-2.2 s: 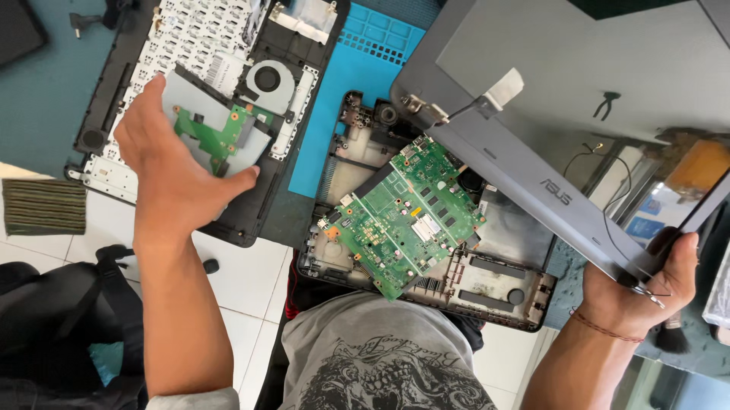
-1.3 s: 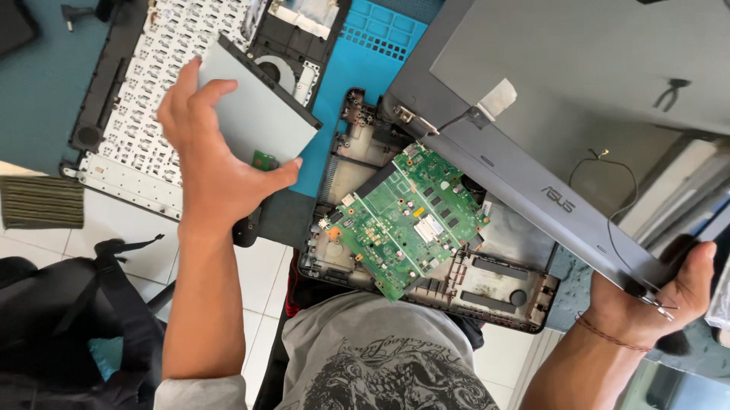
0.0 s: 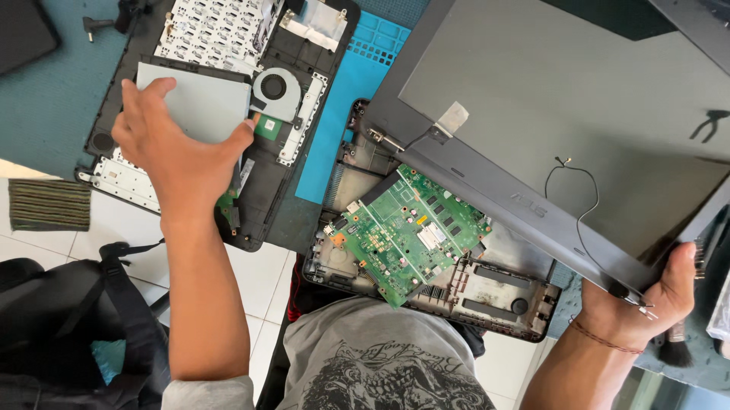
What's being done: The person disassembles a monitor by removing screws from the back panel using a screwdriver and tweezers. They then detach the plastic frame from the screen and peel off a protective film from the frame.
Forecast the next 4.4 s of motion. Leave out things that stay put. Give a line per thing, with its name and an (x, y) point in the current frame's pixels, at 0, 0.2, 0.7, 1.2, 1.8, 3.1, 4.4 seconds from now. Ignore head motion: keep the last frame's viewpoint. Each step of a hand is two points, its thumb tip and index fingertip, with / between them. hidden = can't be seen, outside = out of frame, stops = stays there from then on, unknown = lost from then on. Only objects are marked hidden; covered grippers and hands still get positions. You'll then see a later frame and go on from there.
ASUS laptop screen assembly: (570, 105) (567, 104) (553, 109) (509, 119) (492, 122) (549, 143) (565, 111)
small green circuit board: (228, 205) (228, 205) (225, 195) (232, 198) (333, 270) (396, 244) (266, 267)
laptop bottom case with green motherboard: (433, 223) (433, 223) (433, 223) (433, 223) (433, 223) (438, 252) (333, 209)
left hand: (249, 130)/(176, 91) (247, 137)/(169, 92) (249, 197)/(226, 181) (254, 200)/(240, 194) (366, 289)/(349, 309) (318, 256)/(316, 248) (181, 300)/(205, 310)
right hand: (690, 252)/(679, 214) (690, 249)/(680, 212) (675, 248)/(666, 208) (637, 240)/(627, 198) (625, 247)/(602, 196) (662, 275)/(655, 233) (719, 294)/(713, 249)

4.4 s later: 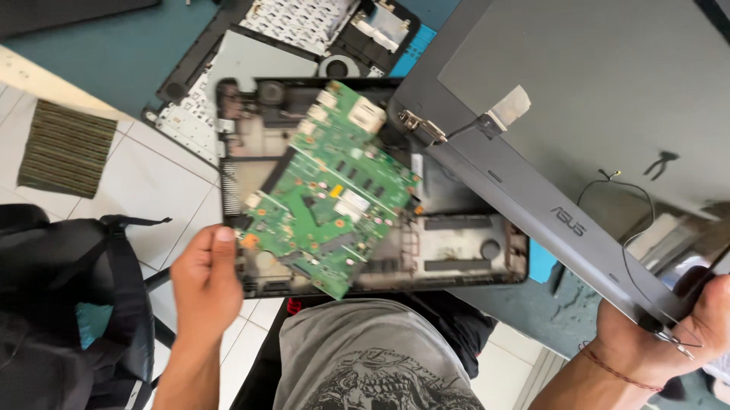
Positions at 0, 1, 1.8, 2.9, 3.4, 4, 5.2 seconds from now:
ASUS laptop screen assembly: (605, 114) (527, 122) (497, 144) (490, 164) (489, 158) (493, 153) (493, 153)
small green circuit board: (308, 222) (238, 125) (238, 116) (267, 114) stops
laptop bottom case with green motherboard: (371, 188) (264, 80) (256, 73) (301, 84) stops
green and black pen-shaped tool: hidden hidden (621, 174) (621, 174) (621, 174) (621, 174) (641, 159)
left hand: (224, 237)/(240, 256) (196, 199)/(223, 202) (195, 192)/(217, 196) (349, 237)/(339, 252) (496, 257)/(512, 219) (493, 260)/(511, 267) (502, 258)/(491, 263)
right hand: (726, 291)/(720, 254) (628, 197)/(614, 175) (605, 223)/(607, 241) (578, 253)/(581, 262) (569, 258)/(574, 256) (594, 256)/(590, 245) (622, 187)/(639, 181)

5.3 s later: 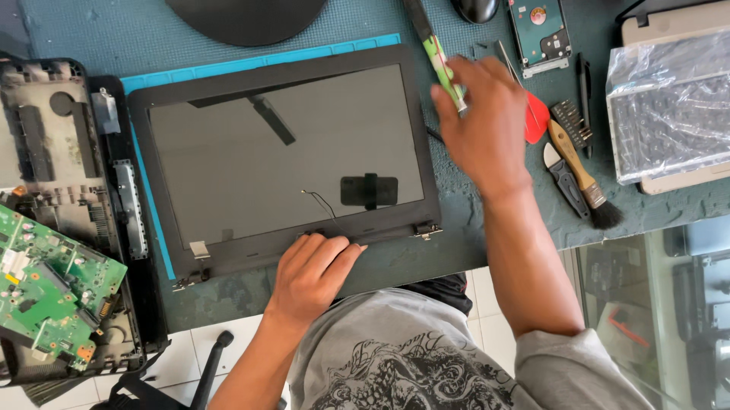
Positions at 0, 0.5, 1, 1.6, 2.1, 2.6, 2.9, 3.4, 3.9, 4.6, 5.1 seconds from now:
metal tweezers: (513, 74) (513, 74) (513, 74) (513, 74) (481, 130) (483, 183) (479, 187) (486, 213) (489, 217) (487, 226) (486, 225)
left hand: (358, 248)/(350, 259) (401, 271)/(394, 268) (446, 254)/(443, 222) (452, 256)/(427, 219) (434, 197)/(422, 171) (427, 210)/(413, 220) (401, 206)/(410, 214) (398, 208)/(408, 213) (410, 210)/(406, 214) (413, 216)/(412, 211) (413, 220)/(413, 208)
right hand: (441, 98)/(446, 75) (449, 239)/(444, 230) (472, 184)/(480, 166) (515, 132)/(532, 122) (466, 172)/(462, 175) (458, 207)/(462, 192) (455, 212)/(465, 197) (449, 222)/(469, 218) (450, 222)/(468, 225) (450, 228)/(456, 228) (445, 231)/(453, 228)

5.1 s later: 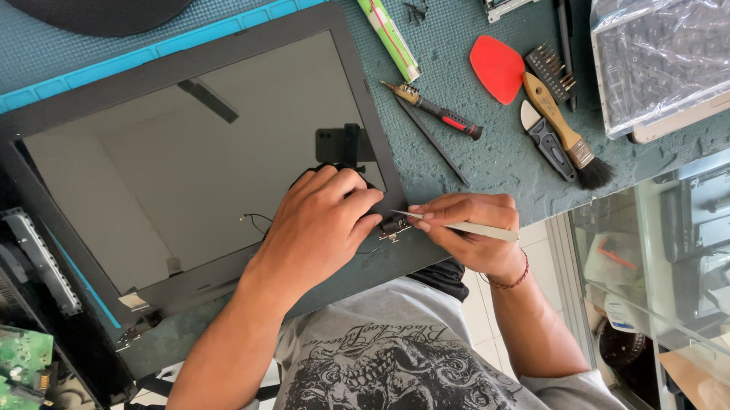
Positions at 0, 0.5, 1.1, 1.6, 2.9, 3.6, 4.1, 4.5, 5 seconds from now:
metal tweezers: (459, 224) (460, 222) (458, 232) (458, 222) (459, 192) (448, 178) (447, 181) (440, 171) (437, 164)
left hand: (379, 221)/(377, 207) (378, 218)/(375, 222) (374, 222)/(385, 226) (375, 219)/(383, 225) (390, 209)/(385, 215) (375, 215)/(372, 217) stops
right hand: (415, 231)/(424, 226) (423, 229)/(429, 217) (418, 229)/(424, 225) (420, 222)/(425, 218) (423, 207)/(426, 193) (423, 199)/(421, 195) (420, 200)/(421, 195) (415, 195)/(415, 195) (413, 189)/(409, 193)

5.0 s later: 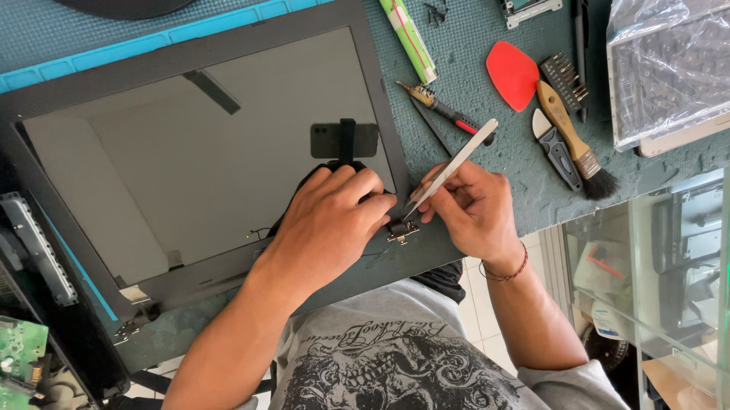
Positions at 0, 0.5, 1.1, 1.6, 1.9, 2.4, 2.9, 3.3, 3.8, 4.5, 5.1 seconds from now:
metal tweezers: (453, 167) (457, 176) (456, 182) (453, 172) (457, 182) (453, 170) (455, 178) (467, 165) (487, 166) (467, 193) (441, 203)
left hand: (389, 216)/(383, 218) (390, 214)/(382, 219) (390, 215)/(382, 219) (388, 221)/(387, 217) (388, 219)/(387, 216) (389, 219)/(386, 217) (388, 218)/(389, 214) (387, 217)/(386, 213) (392, 190)/(391, 194) (376, 189)/(380, 198) (369, 190)/(372, 197)
right hand: (425, 191)/(421, 195) (429, 194)/(427, 196) (424, 201)/(424, 201) (429, 195)/(427, 197) (431, 201)/(428, 199) (429, 195)/(427, 201) (430, 199)/(427, 197) (444, 188)/(436, 187) (459, 191)/(461, 175) (441, 203)/(447, 184) (416, 216)/(426, 201)

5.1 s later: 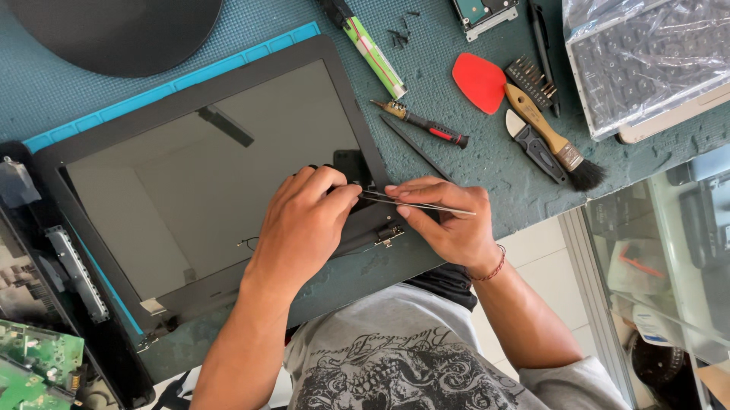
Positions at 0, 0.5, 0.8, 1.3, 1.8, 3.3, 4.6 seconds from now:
metal tweezers: (417, 204) (417, 208) (426, 205) (426, 200) (426, 207) (433, 206) (445, 189)
left hand: (351, 198)/(356, 204) (355, 201)/(359, 206) (362, 203)/(362, 209) (342, 186)/(346, 191) (359, 198)/(360, 195) (369, 207)/(370, 211) (262, 39)/(278, 50)
right hand: (397, 218)/(403, 203) (396, 218)/(400, 210) (402, 217)/(408, 206) (406, 212)/(411, 201) (402, 216)/(409, 209) (408, 216)/(414, 207) (430, 197)/(428, 191)

